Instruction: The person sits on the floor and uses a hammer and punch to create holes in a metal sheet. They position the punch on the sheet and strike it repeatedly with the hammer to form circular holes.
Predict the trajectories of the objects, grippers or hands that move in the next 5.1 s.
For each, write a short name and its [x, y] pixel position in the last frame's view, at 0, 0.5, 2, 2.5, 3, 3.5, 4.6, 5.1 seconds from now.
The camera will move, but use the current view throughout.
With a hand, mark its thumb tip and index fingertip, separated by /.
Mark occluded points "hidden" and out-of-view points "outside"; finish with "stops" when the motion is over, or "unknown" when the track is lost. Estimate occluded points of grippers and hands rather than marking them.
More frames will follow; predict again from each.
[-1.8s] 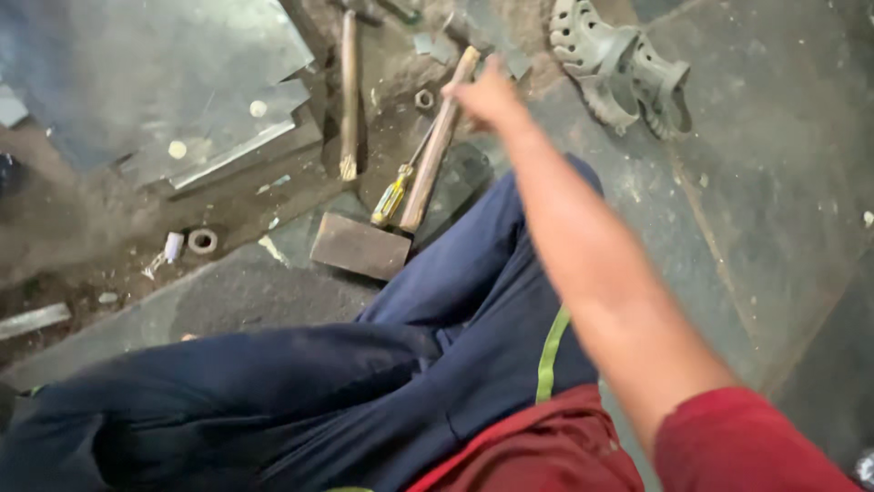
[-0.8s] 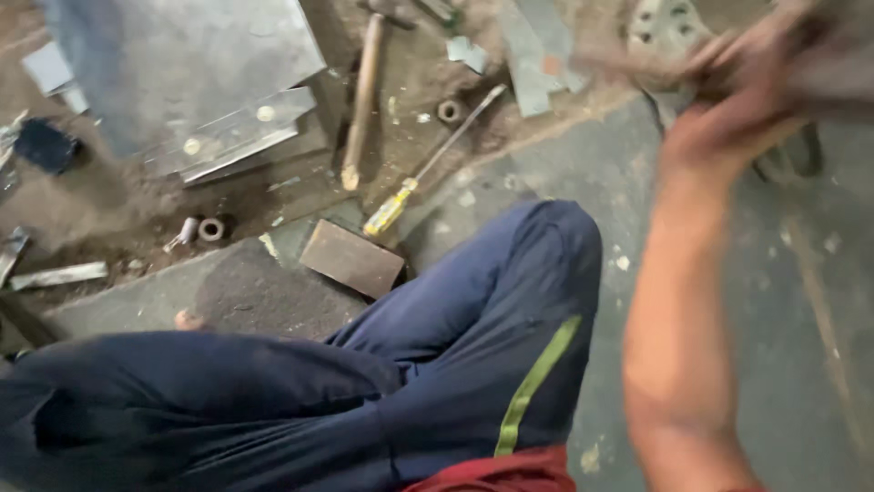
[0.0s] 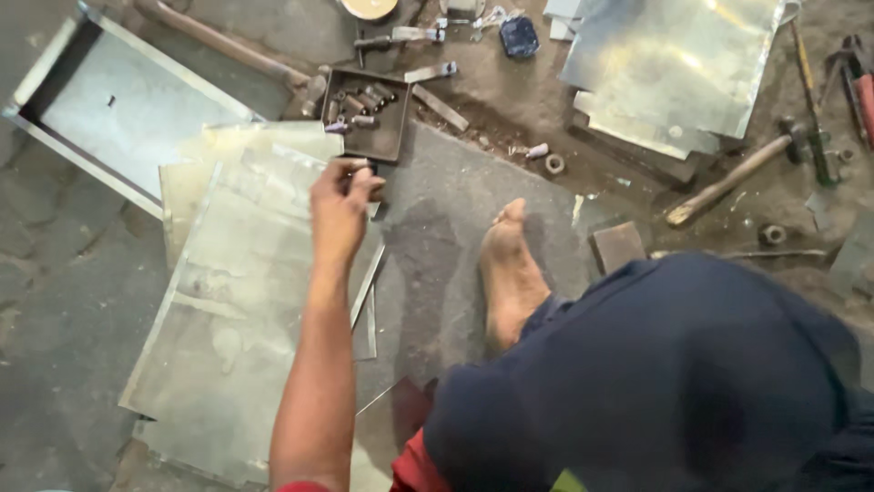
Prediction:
ball-peen hammer with long wooden handle: hidden hidden outside outside [782, 379] [723, 348] [723, 363] [782, 372]
short steel punch: hidden hidden hidden [667, 83] [618, 47] [666, 70] [687, 116] [682, 118]
notched metal sheet with two round marks: [672, 61] [672, 61] [768, 64] [807, 59] [818, 60] [796, 90] [791, 42] [791, 42]
left hand: [364, 169]/[368, 168] [583, 53]/[571, 73] [640, 53]/[649, 57] [675, 100]/[655, 73] [607, 70]/[594, 60] [678, 50]/[691, 36] [676, 134]/[676, 108] [671, 137]/[670, 110]

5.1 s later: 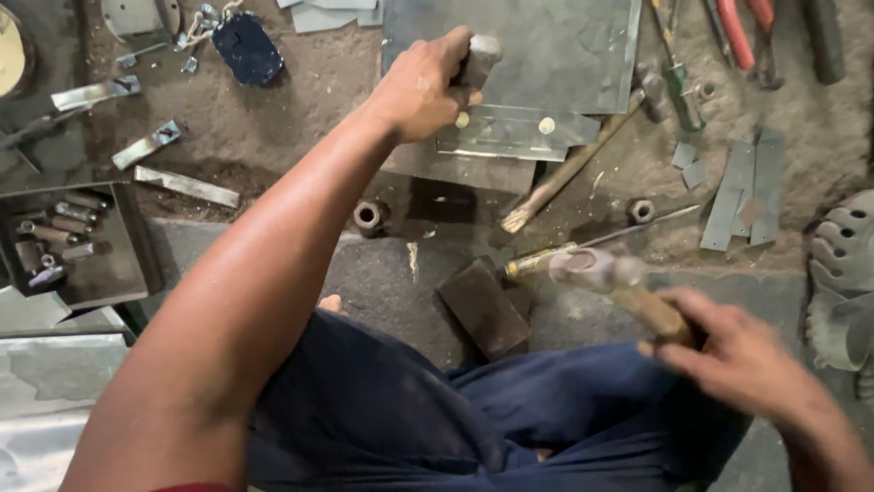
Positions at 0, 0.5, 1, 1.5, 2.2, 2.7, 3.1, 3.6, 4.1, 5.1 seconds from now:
ball-peen hammer with long wooden handle: [658, 314] [648, 323] [642, 310] [707, 227] [695, 196] [768, 174] [560, 206] [776, 163] [583, 197] [571, 225]
short steel punch: [477, 66] [477, 69] [479, 70] [474, 75] [448, 54] [454, 58] [450, 70] [431, 45] [428, 59] [398, 65]
left hand: [474, 95]/[459, 59] [469, 95]/[462, 64] [471, 93]/[464, 64] [469, 97]/[462, 64] [454, 85]/[434, 52] [457, 88]/[438, 60] [449, 85]/[435, 71] [444, 69]/[423, 59] [442, 78]/[420, 55] [426, 72]/[403, 79]
right hand: [648, 345]/[654, 305] [628, 354]/[633, 325] [622, 341]/[621, 299] [691, 285]/[694, 261] [677, 222]/[665, 215] [767, 228]/[758, 208] [538, 205]/[541, 210] [776, 205]/[750, 186] [561, 198]/[559, 200] [550, 229]/[561, 222]

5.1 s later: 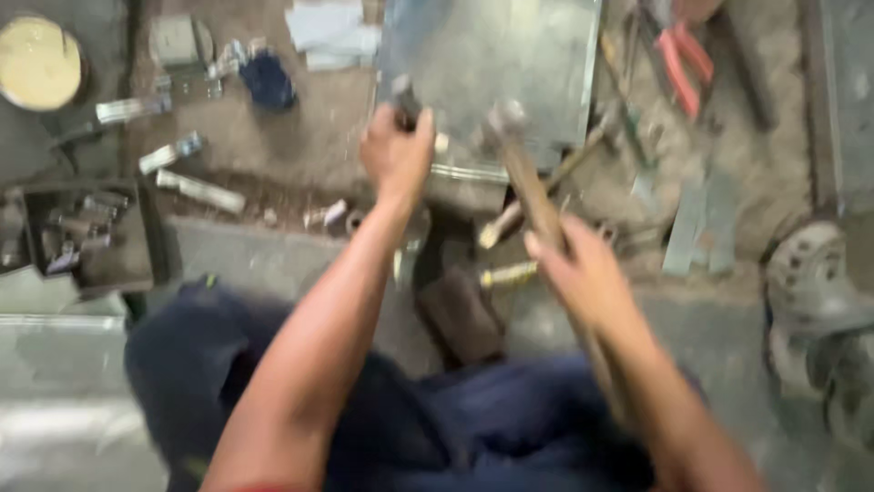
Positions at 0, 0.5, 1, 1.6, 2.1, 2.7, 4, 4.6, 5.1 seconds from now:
ball-peen hammer with long wooden handle: [553, 246] [583, 267] [578, 263] [652, 182] [608, 199] [659, 147] [616, 102] [644, 186] [647, 172]
short steel punch: [406, 104] [392, 90] [409, 118] [427, 111] [408, 118] [419, 121] [432, 113] [436, 92] [440, 98]
left hand: [429, 111]/[409, 116] [402, 92]/[404, 93] [428, 126]/[417, 122] [440, 132]/[422, 119] [428, 122]/[409, 125] [442, 133]/[422, 128] [455, 127]/[429, 122] [453, 104]/[441, 103] [456, 111]/[440, 107]
right hand: [531, 243]/[542, 240] [569, 266]/[561, 268] [566, 262]/[559, 264] [627, 185]/[620, 178] [592, 212]/[588, 217] [627, 180]/[627, 173] [577, 152]/[582, 140] [624, 186]/[620, 188] [629, 171]/[626, 179]

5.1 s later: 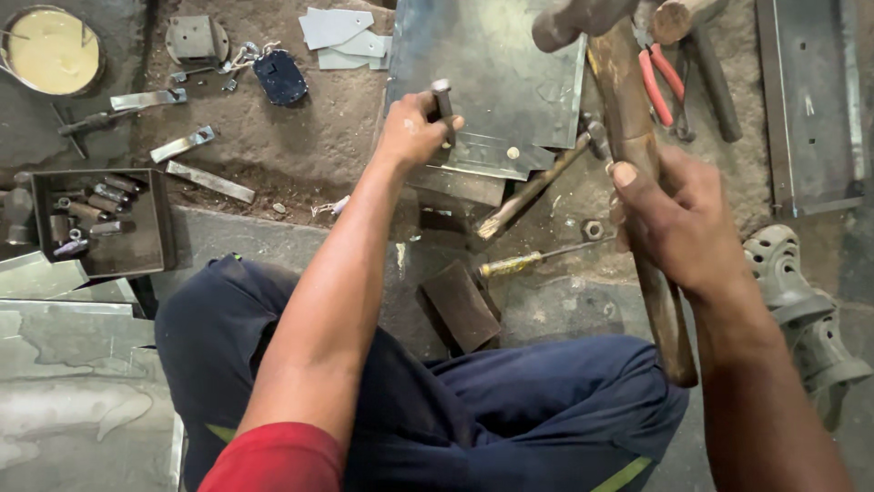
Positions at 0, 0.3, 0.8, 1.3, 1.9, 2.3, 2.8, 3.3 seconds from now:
ball-peen hammer with long wooden handle: [636, 171] [584, 149] [606, 244] [590, 170] [598, 248] [656, 165] [577, 256] [576, 260]
short steel punch: [445, 108] [453, 114] [440, 117] [453, 130] [437, 115] [459, 117] [430, 112] [446, 112]
left hand: [460, 120]/[444, 116] [462, 134]/[445, 127] [450, 127]/[437, 126] [460, 149]/[443, 137] [441, 125]/[432, 119] [452, 140]/[445, 126] [435, 118]/[440, 91] [442, 129]/[436, 117]
right hand: [621, 169]/[618, 178] [548, 169]/[563, 152] [600, 231]/[585, 242] [577, 175]/[564, 164] [592, 236]/[576, 246] [635, 170]/[620, 168] [579, 237]/[560, 246] [571, 249]/[557, 261]

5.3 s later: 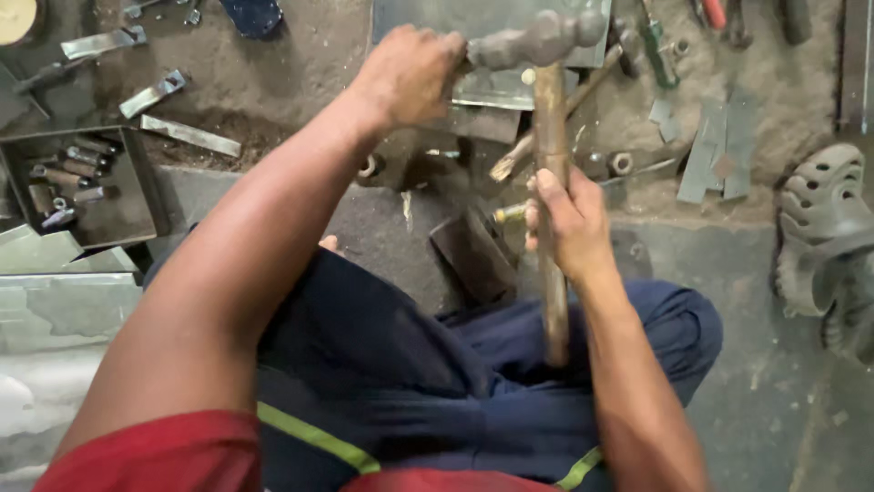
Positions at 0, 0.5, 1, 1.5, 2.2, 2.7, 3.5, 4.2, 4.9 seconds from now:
ball-peen hammer with long wooden handle: [552, 178] [612, 215] [699, 192] [594, 207] [536, 233] [605, 218] [524, 223] [583, 215] [583, 212]
short steel punch: [462, 60] [467, 48] [481, 59] [459, 25] [435, 9] [404, 32] [384, 38] outside [382, 8]
notched metal sheet with two round marks: [489, 30] [489, 30] [489, 30] [489, 30] [489, 30] outside outside outside outside
left hand: [449, 77]/[448, 62] [452, 68]/[445, 51] [440, 73]/[446, 60] [453, 44]/[448, 33] [457, 47]/[446, 15] [391, 53]/[393, 43] [345, 45]/[350, 46] [359, 20]/[359, 5] [384, 26]/[370, 16]
right hand: [543, 183]/[541, 191] [601, 212]/[578, 218] [682, 202]/[660, 192] [584, 202]/[562, 211] [528, 206]/[510, 221] [596, 182]/[577, 193] [494, 191]/[516, 195] [512, 186]/[534, 192] [513, 181]/[538, 189]

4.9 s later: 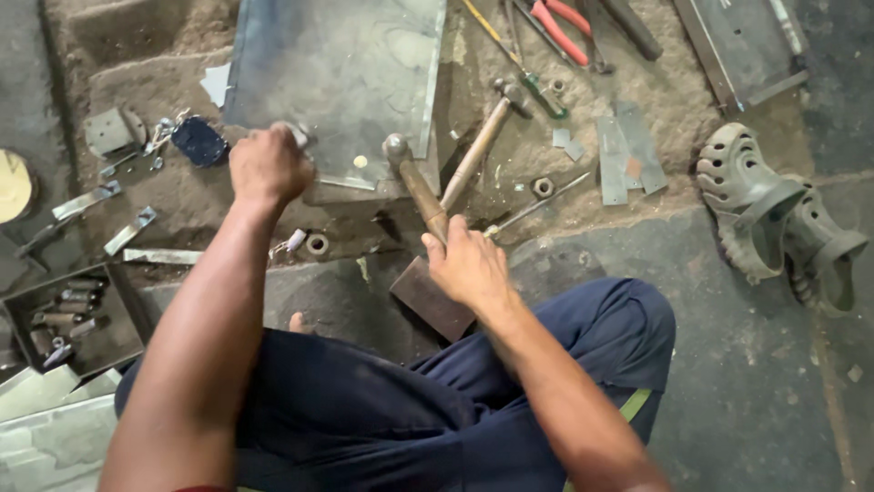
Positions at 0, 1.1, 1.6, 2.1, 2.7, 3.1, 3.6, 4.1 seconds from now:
ball-peen hammer with long wooden handle: [444, 239] [445, 213] [455, 317] [409, 314] [409, 314] [409, 314] [409, 314] [398, 312]
short steel punch: [296, 139] [261, 134] [311, 157] [265, 145] [256, 156] [253, 158] [249, 164] [346, 138]
notched metal sheet with two round marks: [336, 77] [324, 95] [342, 112] [343, 118] [319, 119] [323, 121] [315, 123] [333, 148]
left hand: [301, 151]/[289, 147] [266, 146]/[260, 151] [307, 173]/[301, 172] [276, 148]/[240, 146] [275, 162]/[258, 169] [273, 159]/[243, 169] [254, 160]/[243, 173] [359, 146]/[352, 141]
right hand: [428, 236]/[455, 237] [436, 218]/[462, 211] [444, 286]/[444, 299] [429, 245]/[448, 240] [297, 205]/[301, 176] [397, 192]/[417, 190] [392, 175]/[426, 164] [417, 331]/[435, 314]

